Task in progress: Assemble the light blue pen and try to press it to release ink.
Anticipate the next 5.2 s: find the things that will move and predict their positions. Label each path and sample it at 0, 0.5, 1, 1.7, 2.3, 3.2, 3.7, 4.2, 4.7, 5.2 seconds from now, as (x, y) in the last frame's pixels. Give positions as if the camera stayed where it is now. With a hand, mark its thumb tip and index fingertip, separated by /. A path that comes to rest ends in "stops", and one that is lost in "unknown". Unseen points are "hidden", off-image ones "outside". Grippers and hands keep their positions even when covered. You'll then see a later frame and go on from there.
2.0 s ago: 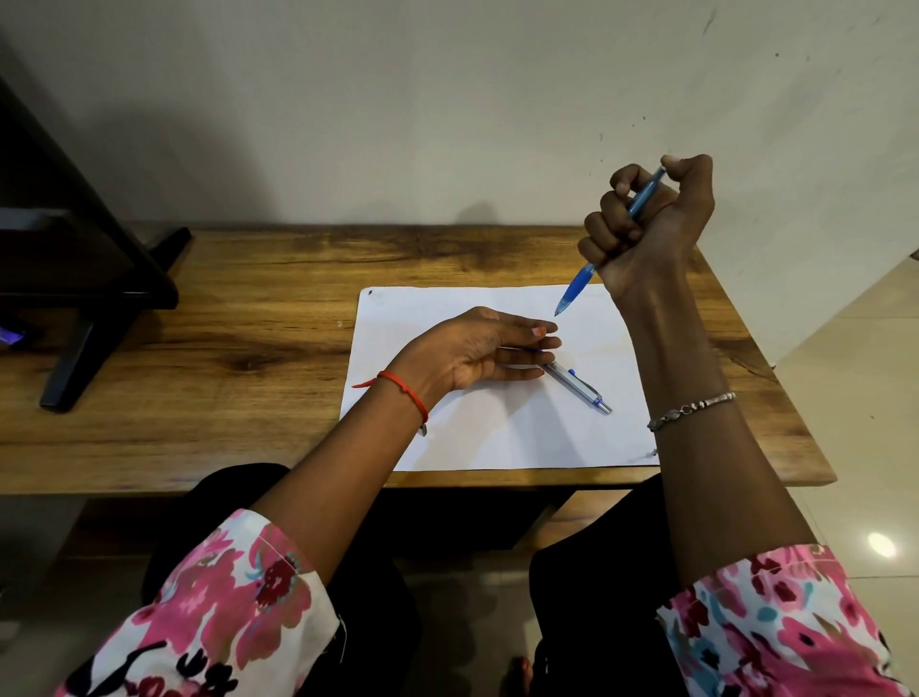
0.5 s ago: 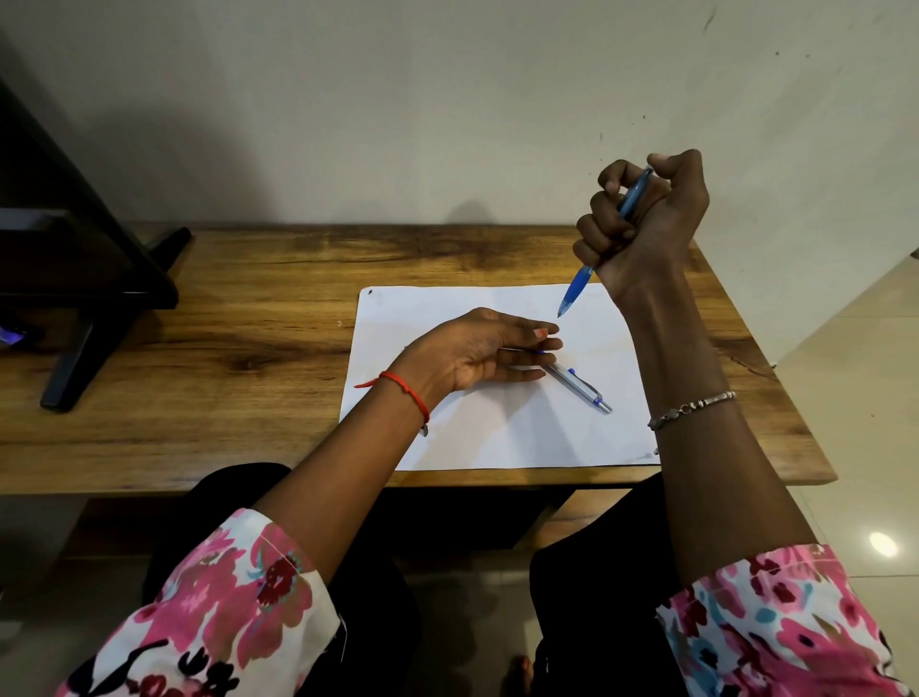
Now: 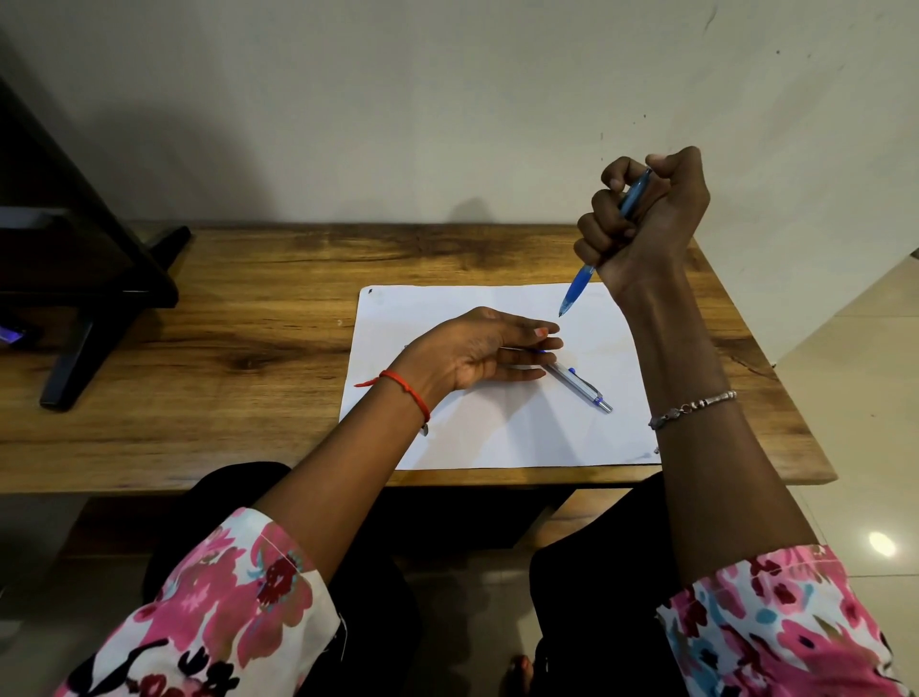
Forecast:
light blue mechanical pencil: (606, 241) (606, 239) (609, 239) (592, 242) (585, 202) (606, 220) stops
left hand: (545, 336)/(556, 338) (544, 336)/(555, 339) (545, 336)/(556, 338) (539, 325)/(551, 323) (536, 321)/(548, 320) (537, 327)/(551, 326) (546, 337)/(557, 338) stops
right hand: (640, 163)/(618, 197) (640, 163)/(612, 198) (643, 163)/(618, 201) (596, 226)/(599, 214) (583, 176)/(592, 178) (662, 148)/(607, 207) (654, 149)/(622, 230) (647, 144)/(610, 227) (646, 142)/(601, 219) (642, 143)/(593, 218)

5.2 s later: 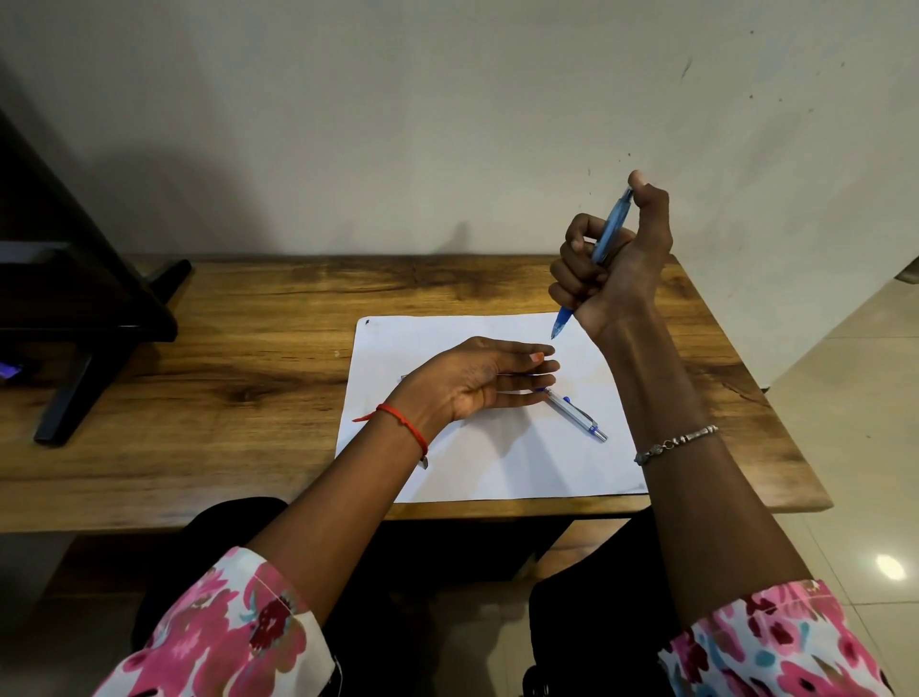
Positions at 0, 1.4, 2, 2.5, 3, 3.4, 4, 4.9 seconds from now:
light blue mechanical pencil: (595, 262) (601, 265) (602, 267) (603, 266) (603, 266) (604, 268) (582, 272) (517, 285)
left hand: (540, 363)/(553, 360) (529, 369)/(553, 360) (531, 366)/(551, 360) (534, 364)/(551, 360) (535, 363)/(551, 359) (532, 366)/(551, 360) (529, 310)/(535, 298) (478, 293)/(483, 293)
right hand: (626, 183)/(582, 254) (643, 188)/(594, 248) (647, 193)/(593, 244) (647, 193)/(591, 243) (649, 192)/(591, 244) (655, 198)/(595, 246) (648, 231)/(596, 252) (523, 292)/(524, 274)

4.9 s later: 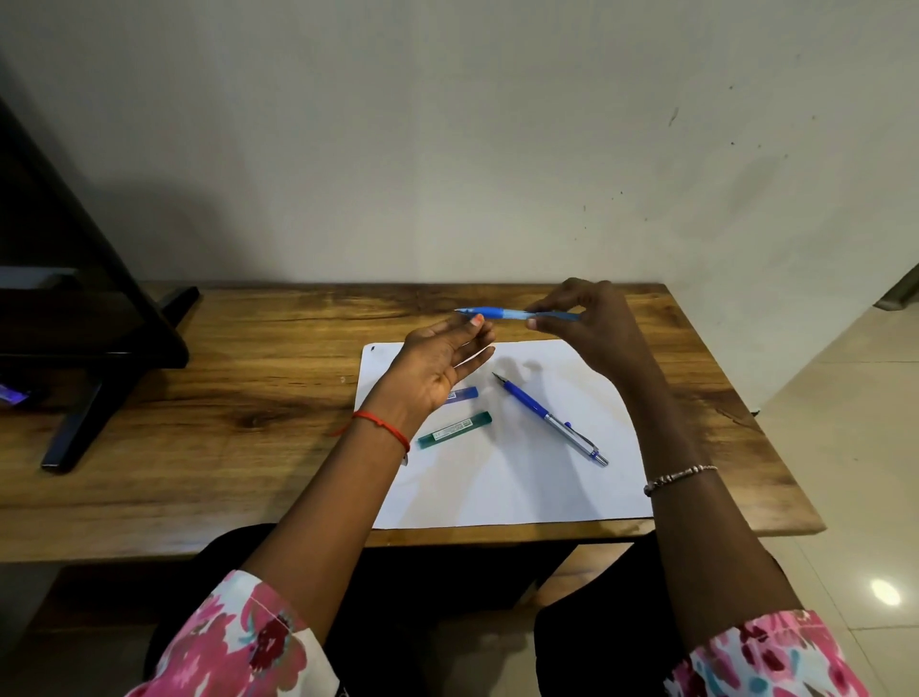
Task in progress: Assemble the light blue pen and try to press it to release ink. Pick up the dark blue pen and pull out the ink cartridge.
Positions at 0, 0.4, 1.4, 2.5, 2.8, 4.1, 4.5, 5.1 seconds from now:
light blue mechanical pencil: (520, 315) (529, 338) (528, 372) (536, 372) stops
dark blue and silver mechanical pencil: (551, 420) (551, 420) (551, 420) (539, 397) (526, 315) (508, 302) (508, 305) (507, 313)
silver pencil end cap: (602, 460) (602, 460) (602, 460) (580, 449) (498, 364) (549, 273) (550, 275) (581, 275)
left hand: (482, 322)/(487, 322) (466, 340)/(465, 343) (460, 343)/(457, 345) (483, 353)/(478, 344) (496, 335)/(514, 321) (510, 306)/(515, 315) (514, 307)/(517, 312) (505, 315)/(504, 330)
right hand: (525, 320)/(526, 303) (529, 343)/(535, 334) (518, 363)/(528, 350) (516, 364)/(517, 361) (536, 291)/(534, 298) (548, 266)/(540, 268) (548, 265)/(543, 272) (590, 253)/(581, 270)

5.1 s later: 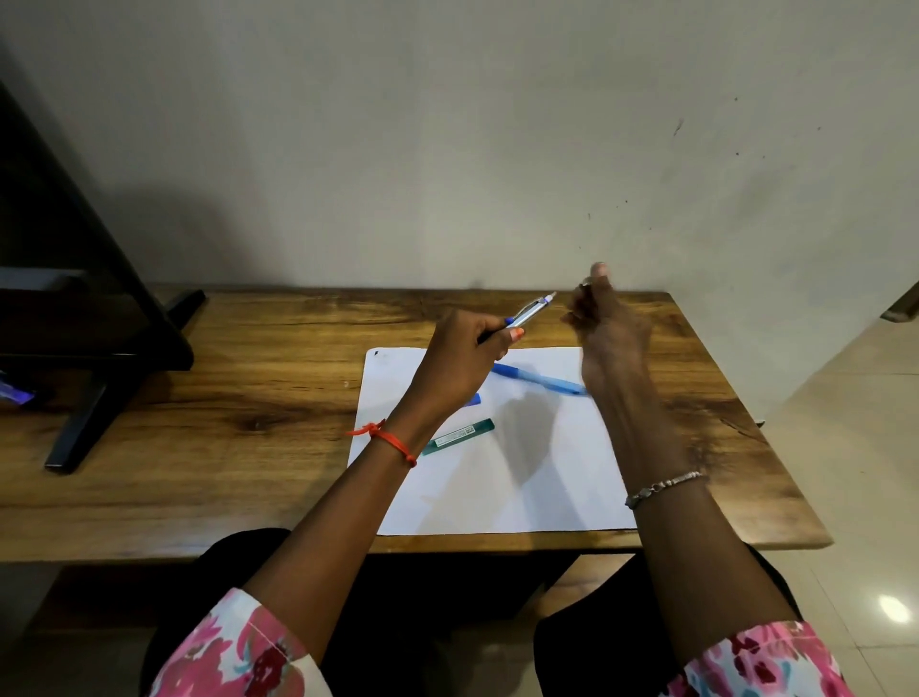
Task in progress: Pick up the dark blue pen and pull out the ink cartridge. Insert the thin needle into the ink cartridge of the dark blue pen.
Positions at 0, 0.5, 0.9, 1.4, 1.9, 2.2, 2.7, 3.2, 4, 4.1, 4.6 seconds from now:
dark blue and silver mechanical pencil: (511, 322) (499, 323) (501, 334) (500, 337) (505, 355) (509, 362) (505, 396) (504, 393) (512, 395) stops
green lead refill case: (458, 435) (458, 435) (458, 435) (458, 435) (458, 435) (458, 435) (458, 435) (458, 435) (490, 402) (493, 390) (496, 382)
silver pencil end cap: (586, 285) (565, 329) (593, 331) (571, 376) (549, 423) stops
tiny pencil eraser plug: (551, 296) (538, 298) (539, 337) (539, 380) (540, 422) stops
small green case cap: (488, 424) (488, 424) (488, 424) (488, 424) (488, 424) (488, 424) (488, 424) (488, 424) (511, 375) (514, 361) (533, 331)
left hand: (510, 323)/(508, 338) (502, 326)/(502, 338) (505, 335)/(508, 346) (504, 339)/(506, 343) (507, 359)/(505, 363) (509, 371)/(509, 356) (457, 363)/(478, 352) (483, 395)/(479, 389) (517, 378)/(500, 378) (514, 362)/(510, 374) (501, 366)/(514, 375)
right hand: (594, 263)/(586, 280) (538, 294)/(530, 301) (568, 294)/(566, 300) (557, 421)/(554, 415) (560, 364)/(549, 362) (536, 372)/(519, 357) (543, 402)/(540, 390) (541, 391)/(537, 386) (507, 364)/(510, 371) (511, 349)/(513, 359) (529, 321)/(525, 333)

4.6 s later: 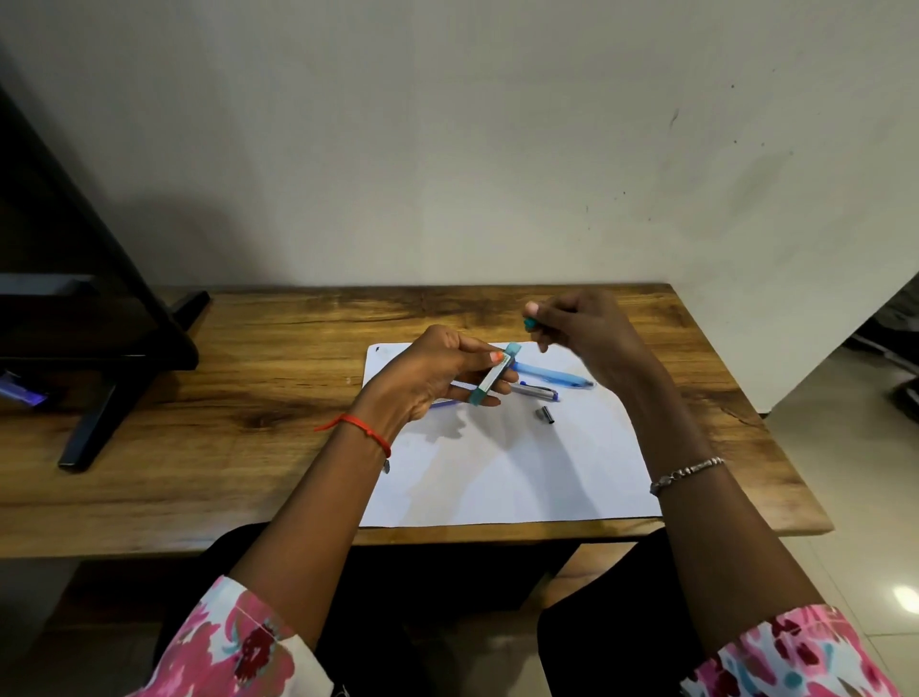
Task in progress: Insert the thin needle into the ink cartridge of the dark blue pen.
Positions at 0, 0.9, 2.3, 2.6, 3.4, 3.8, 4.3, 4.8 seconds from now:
green lead refill case: (494, 374) (475, 349) (488, 354) (495, 352) (483, 348) (482, 351) (481, 356) (474, 362)
small green case cap: (531, 323) hidden hidden hidden hidden (520, 309) (507, 331) (498, 347)
left hand: (500, 358)/(513, 367) (491, 348)/(490, 358) (493, 344)/(505, 337) (501, 342)/(514, 337) (493, 339)/(496, 332) (491, 341)/(495, 335) (492, 347)/(494, 341) (490, 353)/(491, 343)
right hand: (527, 313)/(524, 325) (512, 374)/(497, 367) (557, 296)/(557, 282) (529, 305)/(530, 290) (534, 304)/(518, 298) (525, 317)/(509, 308) (513, 330)/(498, 318) (510, 346)/(500, 336)

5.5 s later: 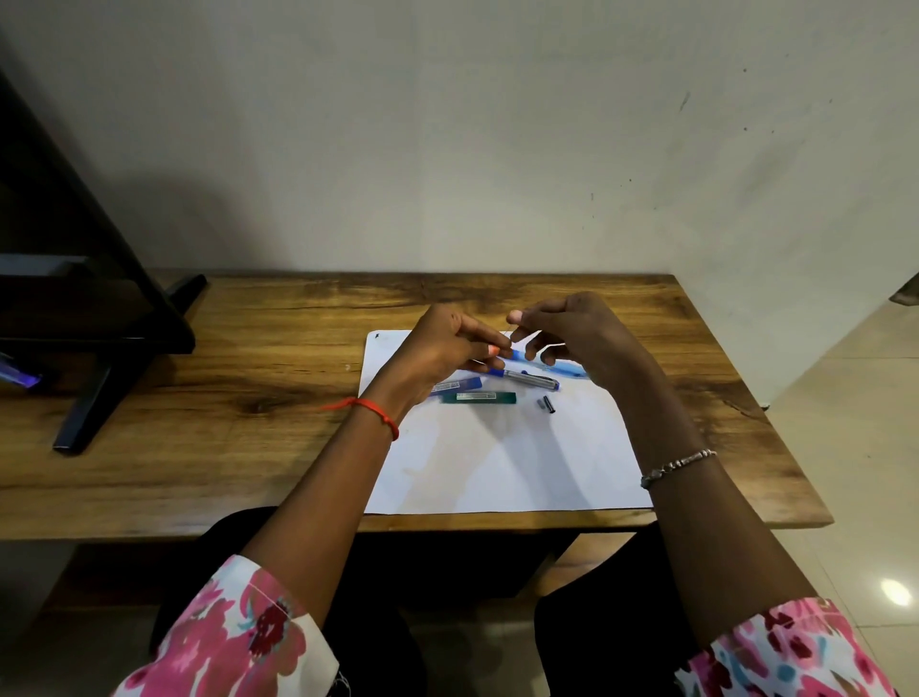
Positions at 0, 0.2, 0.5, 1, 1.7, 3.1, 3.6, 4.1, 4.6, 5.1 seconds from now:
dark blue and silver mechanical pencil: (505, 374) (505, 374) (504, 373) (497, 317) (495, 315) (489, 315) (492, 317) (493, 321) stops
tiny pencil eraser plug: (540, 402) (540, 402) (540, 402) (540, 402) (540, 402) (540, 401) (534, 384) (548, 279) (548, 289) (546, 298)
left hand: (492, 350)/(504, 341) (486, 349)/(494, 341) (497, 362)/(499, 356) (486, 326)/(487, 320) (485, 321)/(486, 314) (481, 320)/(480, 315) (483, 323)/(482, 320) (484, 326)/(485, 322) (480, 326)/(483, 324) (475, 325)/(480, 324)
right hand: (514, 317)/(512, 327) (548, 295)/(541, 304) (562, 285)/(555, 291) (584, 238)/(576, 231) (586, 239)/(578, 232) (547, 410)/(540, 400) (544, 381)/(541, 384) (555, 282)/(548, 273) (555, 293)/(549, 288) (560, 303)/(545, 297)

